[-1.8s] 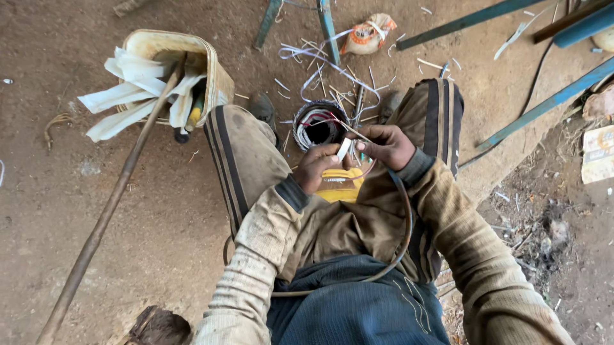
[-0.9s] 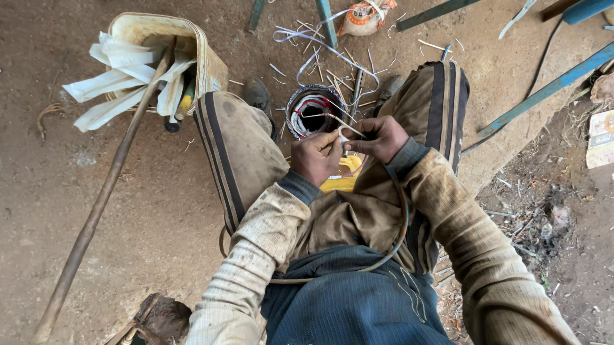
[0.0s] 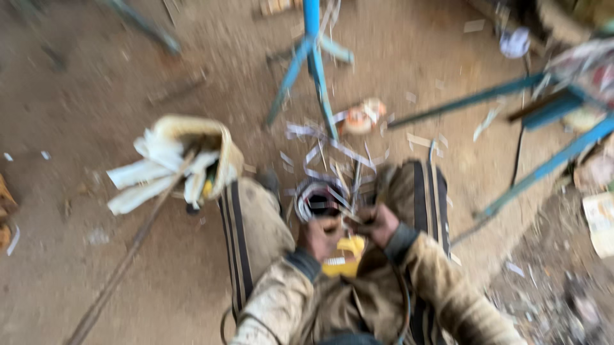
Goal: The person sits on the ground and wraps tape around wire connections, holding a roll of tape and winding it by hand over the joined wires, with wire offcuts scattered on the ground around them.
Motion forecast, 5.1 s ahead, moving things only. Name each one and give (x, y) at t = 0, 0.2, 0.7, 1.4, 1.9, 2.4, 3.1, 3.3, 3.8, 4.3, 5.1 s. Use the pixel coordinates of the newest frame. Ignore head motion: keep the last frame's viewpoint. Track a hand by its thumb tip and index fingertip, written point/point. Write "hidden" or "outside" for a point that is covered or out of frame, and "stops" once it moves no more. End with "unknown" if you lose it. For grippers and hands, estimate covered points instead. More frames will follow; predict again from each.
white tape roll: (342, 226) (343, 216) (342, 212) (341, 209) (342, 210) (342, 208) (349, 212) (351, 213) (356, 220) (359, 222) (353, 214)
grey-brown cable with wire ends: (406, 302) (405, 298) (404, 288) (401, 282) (402, 286) (402, 283) (408, 296) (411, 306) (415, 309) (417, 311) (411, 308)
left hand: (341, 227)/(341, 219) (341, 220)/(340, 212) (341, 215)/(340, 213) (339, 213)/(338, 212) (344, 215)/(338, 216) (341, 210)/(340, 208) (346, 201)/(345, 210) (338, 212)/(339, 206) (347, 223)/(346, 217) (349, 225)/(350, 219) (345, 218)/(342, 216)
right hand: (351, 229)/(348, 222) (349, 225)/(345, 216) (347, 223)/(343, 214) (344, 221)/(341, 212) (345, 222)/(342, 213) (347, 218)/(344, 207) (352, 214)/(349, 210) (358, 211)/(355, 215) (361, 214)/(355, 215) (362, 213)/(359, 219) (360, 208)/(359, 203)

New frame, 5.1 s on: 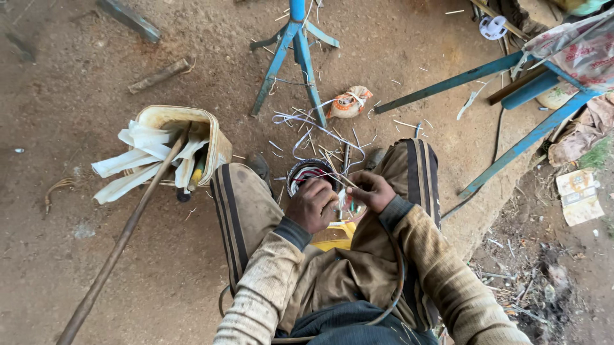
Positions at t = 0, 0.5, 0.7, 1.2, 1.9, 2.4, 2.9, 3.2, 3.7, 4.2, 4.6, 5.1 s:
white tape roll: (342, 196) (350, 179) (348, 176) (343, 175) (347, 168) (350, 185) (348, 186) (350, 178) (347, 189) (351, 179) (343, 180) (351, 197)
grey-brown cable with wire ends: (400, 283) (409, 274) (411, 281) (407, 292) (405, 280) (409, 295) (405, 303) (405, 299) (410, 295) (411, 293) (410, 297) (403, 295)
left hand: (335, 200)/(332, 198) (346, 188)/(345, 182) (338, 190)/(341, 183) (338, 189)/(340, 182) (341, 185)/(341, 180) (340, 189)/(336, 180) (344, 197)/(341, 189) (338, 194)/(338, 186) (350, 202)/(338, 192) (357, 187)/(357, 188) (353, 180)/(353, 190) (353, 201)/(342, 189)
right hand: (349, 191)/(348, 186) (359, 191)/(360, 186) (358, 190)/(358, 187) (354, 190)/(354, 185) (344, 175)/(342, 178) (350, 181)/(348, 187) (347, 182)/(346, 188) (353, 189)/(347, 186) (359, 203)/(357, 196) (361, 199)/(361, 195) (360, 197)/(362, 195) (358, 192)/(357, 191)

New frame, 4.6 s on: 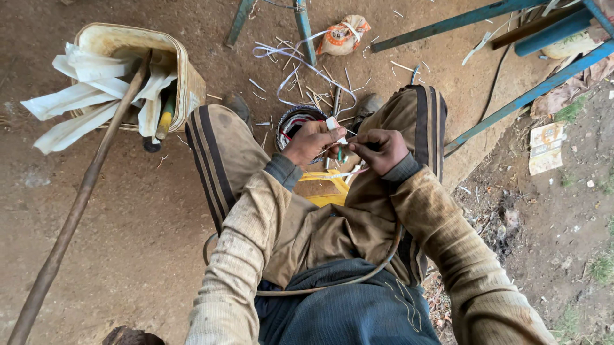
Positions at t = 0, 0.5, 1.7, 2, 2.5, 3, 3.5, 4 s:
white tape roll: (335, 128) (342, 147) (329, 122) (340, 155) (333, 127) (335, 133) (330, 126) (323, 124)
grey-brown cable with wire ends: (394, 247) (387, 244) (387, 238) (379, 240) (384, 237) (385, 214) (380, 237) (379, 242)
left hand: (346, 129)/(345, 140) (344, 151)/(333, 138) (344, 129)/(342, 120) (347, 154)/(341, 142) (346, 135)/(344, 122) (348, 144)/(340, 119) (339, 136)/(317, 108) (340, 126)/(340, 131)
right hand: (352, 147)/(354, 145) (349, 142)/(349, 140) (345, 134)/(346, 131) (344, 136)/(344, 134) (343, 139)/(341, 135) (346, 132)/(343, 127) (341, 139)/(342, 136) (338, 144)/(337, 138)

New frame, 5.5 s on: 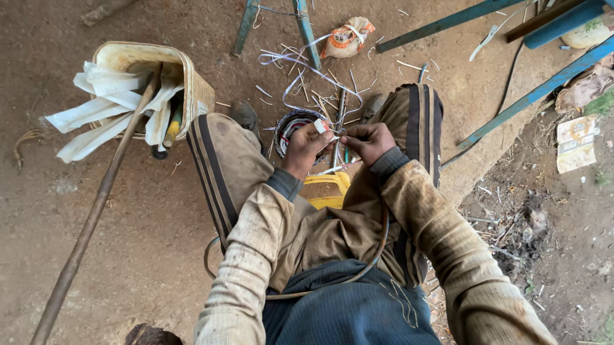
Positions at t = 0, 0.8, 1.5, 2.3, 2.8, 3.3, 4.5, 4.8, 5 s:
white tape roll: (322, 127) (333, 130) (342, 155) (323, 132) (338, 157) (329, 129) stops
grey-brown cable with wire ends: (381, 247) (387, 242) (380, 250) (387, 245) (379, 248) (387, 234) (382, 229) (386, 235) (386, 236)
left hand: (331, 131)/(334, 122) (341, 144)/(322, 103) (343, 164)/(341, 141) (339, 135)/(340, 130) (343, 161)/(340, 142) (346, 139)/(324, 107) (342, 144)/(341, 131) (338, 131)/(325, 108) (343, 135)/(338, 118)

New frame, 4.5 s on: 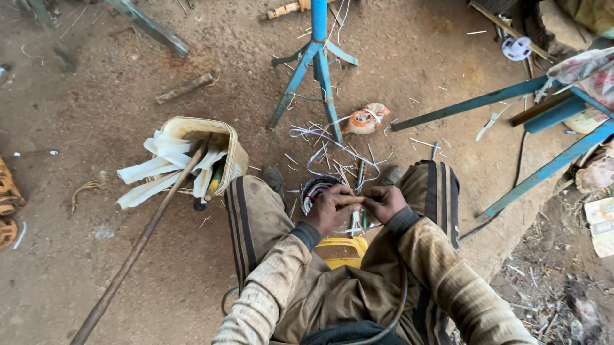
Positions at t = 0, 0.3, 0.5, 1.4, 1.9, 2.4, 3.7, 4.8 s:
white tape roll: (349, 191) (349, 190) (351, 191) (347, 188) (342, 188) (350, 209) (353, 220) (342, 199)
grey-brown cable with wire ends: (402, 300) (406, 306) (406, 308) (401, 310) (405, 309) (402, 317) (400, 310) (394, 296)
left hand: (361, 210)/(360, 198) (357, 197)/(346, 177) (362, 201)/(358, 186) (354, 196)/(343, 182) (356, 189)/(358, 188) (364, 216)/(353, 196) (362, 207)/(352, 194) (357, 213)/(351, 192)

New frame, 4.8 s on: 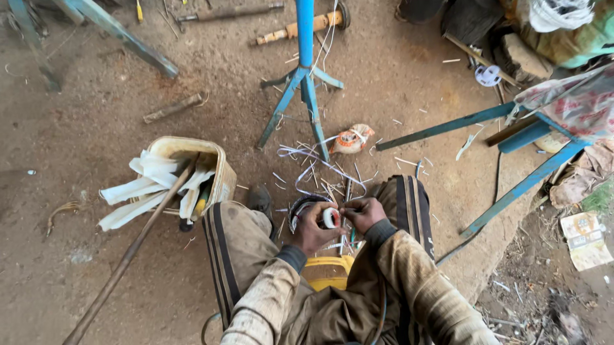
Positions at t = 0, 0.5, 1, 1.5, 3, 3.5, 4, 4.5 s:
white tape roll: (330, 218) (329, 203) (336, 212) (332, 203) (339, 220) (341, 219) (332, 210) (339, 239)
grey-brown cable with wire ends: (383, 316) (385, 308) (384, 308) (389, 308) (402, 329) (400, 334) (394, 332) (402, 327)
left hand: (345, 232)/(338, 210) (340, 210)/(327, 196) (344, 218)/(332, 205) (339, 217)/(334, 209) (342, 230)/(330, 227) (335, 223)/(336, 231) (343, 226)/(335, 219) (337, 225)/(331, 228)
right hand: (341, 210)/(343, 204) (340, 212)/(342, 206) (341, 211)/(341, 208) (340, 219)/(340, 206) (361, 236)/(357, 236) (346, 237)/(341, 226) (344, 229)/(344, 215) (356, 255)/(354, 245)

